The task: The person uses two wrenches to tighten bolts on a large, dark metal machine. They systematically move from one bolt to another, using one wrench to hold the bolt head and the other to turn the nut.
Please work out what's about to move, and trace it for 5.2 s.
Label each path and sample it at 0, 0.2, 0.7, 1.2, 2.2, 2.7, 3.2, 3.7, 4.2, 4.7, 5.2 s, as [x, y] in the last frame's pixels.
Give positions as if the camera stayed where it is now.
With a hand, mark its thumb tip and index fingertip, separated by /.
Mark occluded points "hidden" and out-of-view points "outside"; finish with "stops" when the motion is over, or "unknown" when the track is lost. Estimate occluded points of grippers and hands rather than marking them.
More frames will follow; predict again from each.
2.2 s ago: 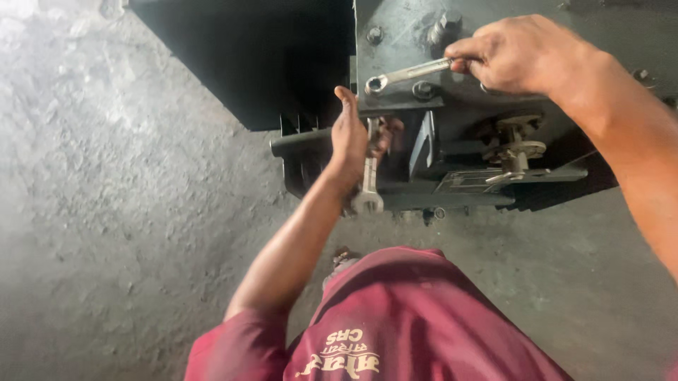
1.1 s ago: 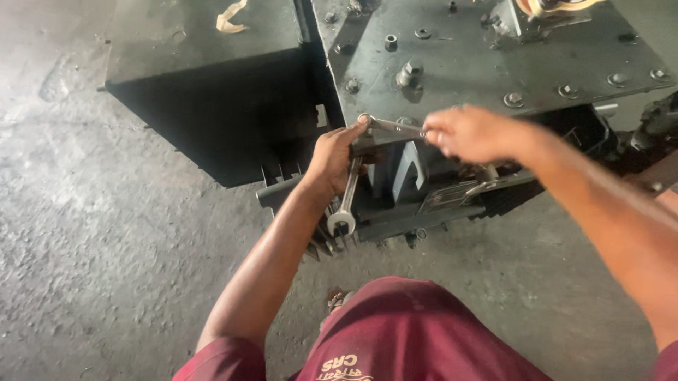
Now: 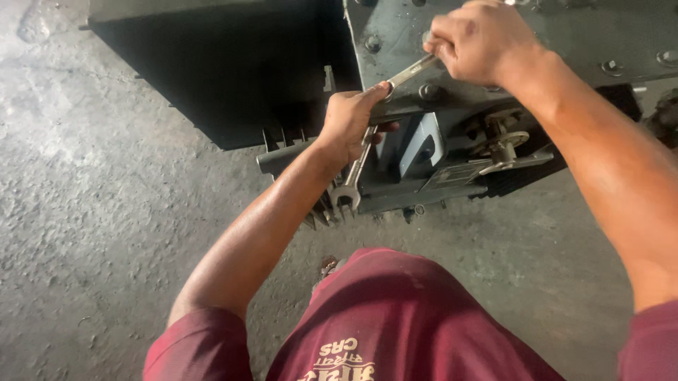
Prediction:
silver ring wrench: [443, 52] [444, 128] [461, 55] [460, 125] [381, 176] [481, 78] [438, 116] [389, 159] [461, 103] [389, 165] [438, 147]
silver open-ended wrench: [360, 159] [370, 164] [366, 162] [368, 162] [372, 171] [364, 161] [367, 161] [366, 168] [359, 168] [365, 173] [357, 169]
left hand: [387, 84]/[389, 104] [392, 80]/[395, 99] [391, 83]/[394, 103] [397, 81]/[399, 106] [395, 81]/[395, 106] [387, 79]/[390, 105] [387, 75]/[390, 102] [383, 78]/[388, 105] [374, 83]/[383, 107] [378, 83]/[382, 106] [372, 85]/[381, 110]
right hand: [437, 45]/[436, 52] [439, 121]/[446, 119] [449, 63]/[443, 71] [453, 124]/[463, 127] [377, 195]/[380, 199] [509, 80]/[497, 80] unknown

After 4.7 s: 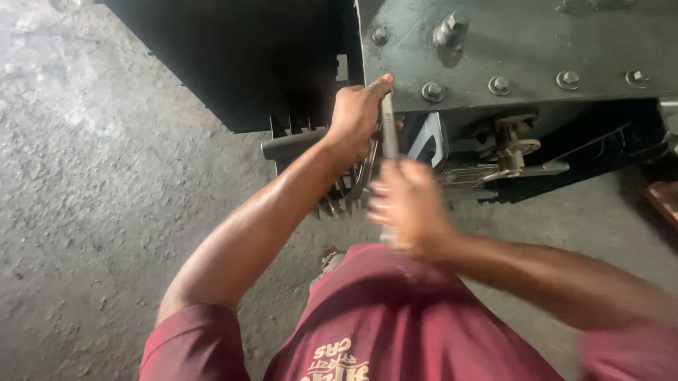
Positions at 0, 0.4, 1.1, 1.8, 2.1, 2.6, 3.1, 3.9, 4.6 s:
silver ring wrench: [391, 161] [443, 147] [466, 101] [393, 153] [467, 79] [461, 46] [452, 134] [378, 177] [471, 82]
silver open-ended wrench: [368, 167] [359, 162] [354, 166] [336, 162] [339, 162] [350, 156] [350, 162] [353, 177] [366, 159]
left hand: [388, 75]/[391, 100] [382, 77]/[389, 104] [377, 80]/[381, 98] [364, 74]/[372, 100] [367, 78]/[379, 105] [376, 72]/[380, 98] [371, 80]/[379, 106] [381, 87]/[386, 114] [387, 79]/[396, 106]
right hand: [389, 152]/[387, 162] [445, 152]/[439, 159] [480, 108]/[465, 123] [382, 166]/[377, 171] [500, 74]/[486, 79] [475, 26]/[494, 34] [458, 150]/[471, 159] [367, 172]/[368, 186] [495, 76]/[493, 77]

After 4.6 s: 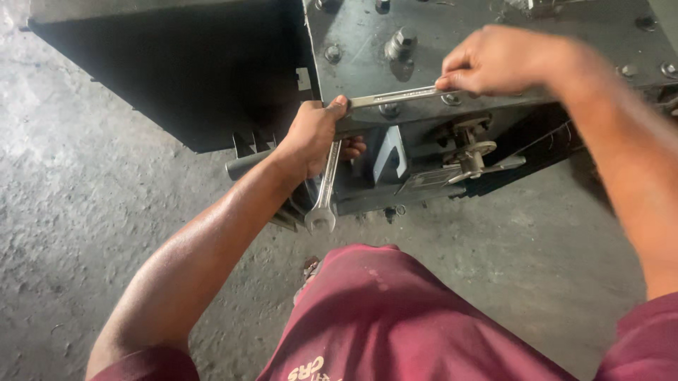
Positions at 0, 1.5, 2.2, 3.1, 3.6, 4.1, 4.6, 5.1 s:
silver ring wrench: [424, 92] [345, 196] [424, 69] [429, 108] [430, 137] [470, 109] [442, 104] [369, 117]
silver open-ended wrench: [331, 175] hidden [331, 176] [347, 153] [341, 182] [356, 175] [364, 173] [382, 177]
left hand: [343, 94]/[355, 119] [340, 101]/[351, 123] [336, 88]/[348, 112] [352, 70]/[362, 96] [343, 124]/[357, 116] [355, 142]/[362, 124] [358, 129]/[368, 117] [369, 131]/[379, 119]
right hand: [445, 85]/[444, 86] [333, 198]/[334, 208] [450, 69]/[444, 71] [420, 114]/[457, 129] [439, 151]/[457, 148] [476, 125]/[481, 125] [452, 120]/[456, 123] [385, 110]/[393, 102]

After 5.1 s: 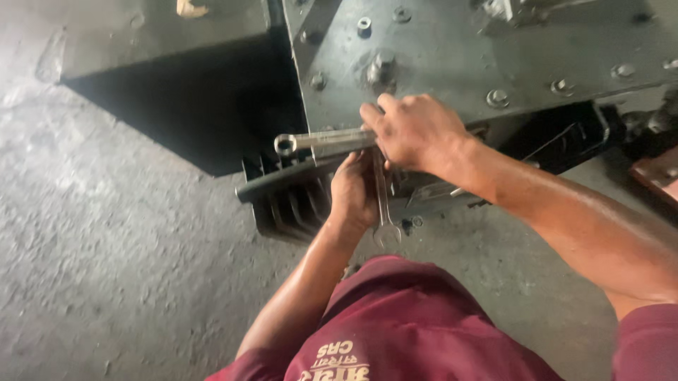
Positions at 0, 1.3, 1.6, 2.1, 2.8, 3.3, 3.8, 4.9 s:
silver ring wrench: [360, 138] [357, 128] [362, 136] [402, 96] [433, 76] [456, 89] [455, 150] [453, 139]
silver open-ended wrench: [381, 194] [386, 194] [388, 189] [392, 190] [393, 183] [395, 189] [391, 185] [390, 182]
left hand: [365, 150]/[374, 138] [353, 133]/[374, 133] [357, 135]/[372, 126] [361, 128]/[378, 128] [376, 109]/[380, 114] [376, 111]/[382, 116] [377, 107]/[381, 114] [381, 104]/[385, 111]
right hand: [375, 130]/[382, 122] [361, 124]/[379, 129] [368, 128]/[375, 121] [407, 104]/[408, 102] [414, 84]/[424, 86] [418, 99]/[432, 102] [439, 133]/[460, 130] [446, 152]/[470, 148]

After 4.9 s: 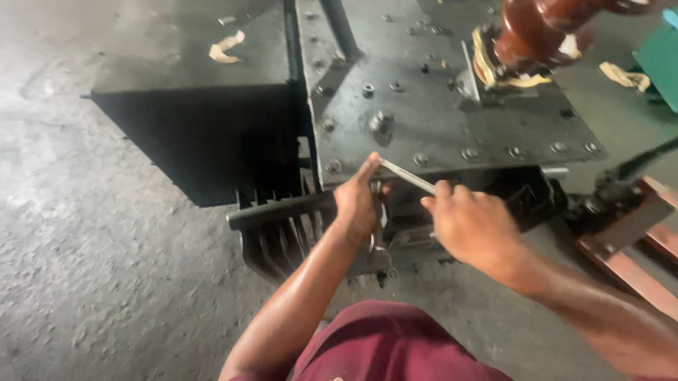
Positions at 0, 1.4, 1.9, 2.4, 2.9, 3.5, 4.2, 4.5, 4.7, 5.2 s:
silver ring wrench: [435, 190] [403, 123] [425, 135] [434, 188] [357, 214] [444, 165] [416, 134] [424, 137] [428, 137] [433, 196]
silver open-ended wrench: [378, 224] [370, 225] [371, 216] [371, 215] [376, 229] [367, 221] [365, 223] [365, 219] [367, 215] [374, 221]
left hand: [377, 157]/[378, 163] [370, 156]/[374, 165] [370, 149]/[373, 160] [364, 145]/[368, 160] [355, 151]/[373, 170] [350, 151]/[365, 163] [367, 153]/[370, 165] [364, 151]/[367, 164] [366, 146]/[369, 159] [353, 152]/[375, 168]
right hand: [430, 201]/[449, 200] [388, 111]/[410, 116] [411, 126]/[442, 132] [431, 197]/[448, 200] [345, 218]/[348, 222] [456, 174]/[462, 183] [413, 136]/[424, 138] [426, 140]/[440, 138] [428, 136]/[444, 137] [439, 208]/[444, 216]

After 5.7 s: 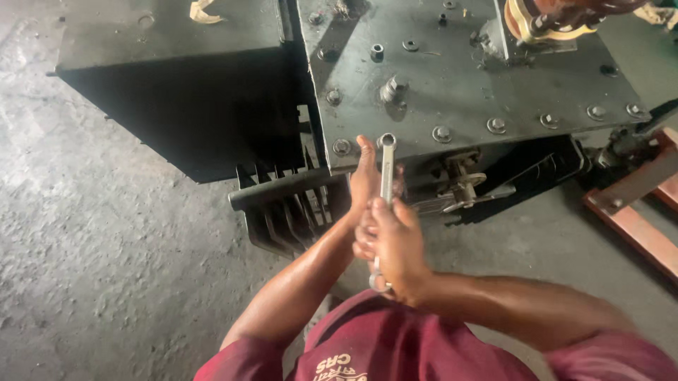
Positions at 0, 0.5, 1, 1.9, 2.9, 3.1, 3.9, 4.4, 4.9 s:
silver ring wrench: [386, 203] [453, 160] [438, 107] [461, 166] [486, 158] [486, 148] [488, 126] [466, 109] [472, 182]
silver open-ended wrench: [383, 197] [384, 200] [379, 199] [400, 196] [415, 201] [418, 196] [435, 200] [427, 199] [435, 199]
left hand: [358, 138]/[391, 164] [357, 127]/[384, 138] [374, 124]/[380, 136] [390, 118]/[396, 140] [400, 173]/[412, 175] [394, 160]/[406, 155] [414, 165]/[421, 153] stops
right hand: [379, 200]/[377, 210] [454, 168]/[449, 171] [432, 102]/[440, 104] [458, 167]/[485, 182] [494, 165]/[502, 163] [500, 161]/[499, 155] [493, 131]/[494, 128] [465, 107]/[470, 107] [459, 169]/[454, 168]

